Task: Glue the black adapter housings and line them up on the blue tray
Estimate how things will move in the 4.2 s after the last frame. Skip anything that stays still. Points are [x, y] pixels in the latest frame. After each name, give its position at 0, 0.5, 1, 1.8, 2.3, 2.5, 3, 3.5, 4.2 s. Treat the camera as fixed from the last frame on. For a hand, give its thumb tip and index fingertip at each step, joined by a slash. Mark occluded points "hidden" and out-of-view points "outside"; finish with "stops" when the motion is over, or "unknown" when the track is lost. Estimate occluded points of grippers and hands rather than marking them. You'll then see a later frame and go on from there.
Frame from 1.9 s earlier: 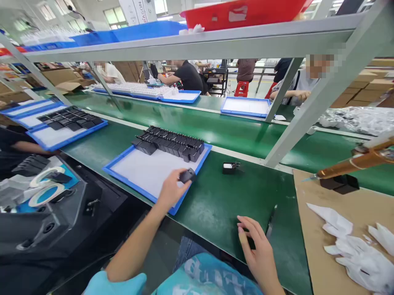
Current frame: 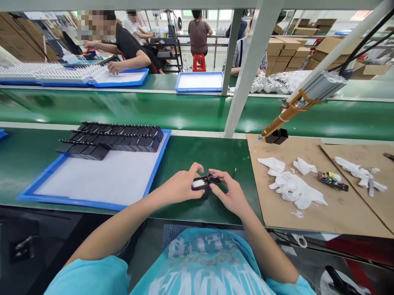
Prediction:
black adapter housing with white insert: [201, 184] [201, 194] [200, 189] [202, 192] [198, 194] [198, 194] [198, 194] [202, 195] [197, 189]
gold and silver glue dispenser: [295, 107] [295, 107] [295, 107] [286, 114] [247, 147] [244, 152] [244, 153] hidden [248, 153]
left hand: [202, 192]/[205, 175] [204, 199]/[203, 182] [198, 192]/[193, 175] [207, 198]/[203, 187] [203, 198]/[197, 189] [203, 199]/[197, 190] [203, 199]/[198, 190] [209, 197]/[203, 187] [203, 194]/[199, 180]
right hand: [212, 185]/[211, 178] [206, 188]/[206, 190] [235, 172]/[231, 174] [265, 131]/[271, 121] [244, 169]/[230, 153] [251, 173]/[231, 154] [257, 173]/[233, 153] [247, 175]/[225, 158] [266, 173]/[246, 156]

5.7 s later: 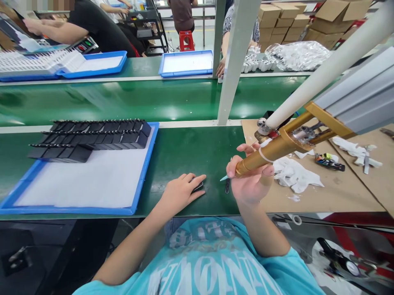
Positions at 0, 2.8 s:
gold and silver glue dispenser: [297, 136] [278, 102]
left hand: [203, 190]/[205, 177] [180, 137]/[178, 125]
right hand: [273, 164]/[253, 152] [251, 138]/[273, 117]

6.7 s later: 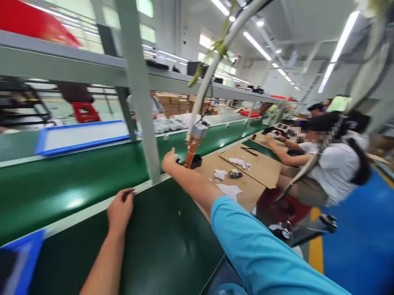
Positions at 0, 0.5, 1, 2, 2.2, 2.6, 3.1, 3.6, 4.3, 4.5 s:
black adapter housing with white insert: hidden hidden [167, 175] [152, 239] [152, 247] [156, 248] [161, 244] [167, 240] [164, 244] [163, 242]
gold and silver glue dispenser: [195, 143] [195, 143] [195, 143] [195, 143] [195, 143] [195, 143] [195, 143] [195, 143] [190, 166] [190, 169]
left hand: [129, 195]/[132, 192] [129, 195]/[133, 192] [127, 195]/[132, 192] [159, 244]/[157, 228] [159, 250]/[154, 238] [165, 247]/[161, 236] [157, 233]/[152, 227] [174, 247]/[167, 225] [171, 252]/[167, 225] [173, 247]/[167, 236]
right hand: [162, 167]/[163, 161] [159, 166]/[162, 161] [154, 176]/[157, 171] [168, 224]/[156, 220] [160, 230]/[148, 236] [160, 235]/[156, 236] [166, 205]/[162, 207] [199, 154]/[201, 140] [178, 184]/[170, 173] [178, 191]/[171, 182]

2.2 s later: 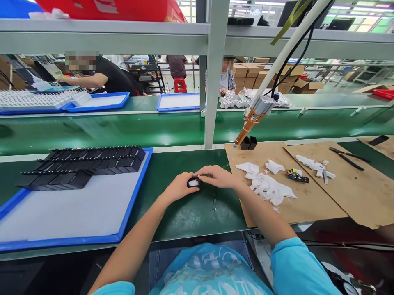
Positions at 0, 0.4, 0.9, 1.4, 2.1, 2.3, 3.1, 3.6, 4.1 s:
black adapter housing with white insert: [194, 183] [197, 186] [200, 187] [204, 187] [203, 188] [202, 187] [201, 186] [201, 185] [199, 183]
gold and silver glue dispenser: [251, 121] [251, 121] [251, 121] [251, 121] [238, 139] [237, 140] [241, 144] [233, 142] [227, 139]
left hand: [198, 190]/[197, 181] [202, 190]/[201, 183] [199, 179]/[198, 174] [207, 194]/[207, 179] [204, 196]/[207, 179] [206, 194]/[205, 186] [205, 192]/[205, 182] [204, 191]/[204, 180] [206, 189]/[205, 176]
right hand: [201, 177]/[194, 176] [201, 181]/[198, 180] [210, 164]/[207, 165] [256, 134]/[265, 120] [222, 150]/[220, 141] [220, 154]/[218, 147] [228, 160]/[221, 157] [221, 161]/[216, 150] [214, 158]/[209, 153]

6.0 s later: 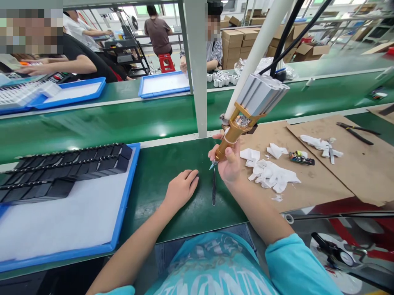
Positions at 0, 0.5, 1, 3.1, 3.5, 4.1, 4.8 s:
black adapter housing with white insert: [189, 175] [188, 178] [176, 180] hidden hidden hidden hidden
gold and silver glue dispenser: [239, 125] [239, 124] [240, 125] [234, 119] [245, 123] [240, 123] [243, 120]
blue tray of black adapters: [62, 205] [62, 205] [62, 205] [62, 205] [62, 205] [56, 212] [50, 194]
left hand: [197, 178]/[199, 173] [189, 171]/[188, 166] [171, 169]/[179, 165] unknown
right hand: [227, 148]/[228, 136] [226, 147]/[228, 135] [225, 148]/[227, 138] [219, 144]/[229, 130] [225, 142]/[235, 133] stops

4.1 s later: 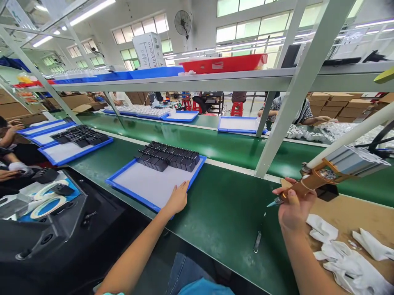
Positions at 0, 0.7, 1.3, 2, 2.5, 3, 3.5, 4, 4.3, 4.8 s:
gold and silver glue dispenser: [317, 178] [321, 176] [323, 177] [322, 179] [311, 170] [310, 172] [311, 172] [312, 175] [312, 174] [312, 170]
blue tray of black adapters: [159, 175] [161, 164] [163, 156] [162, 156] [182, 151] stops

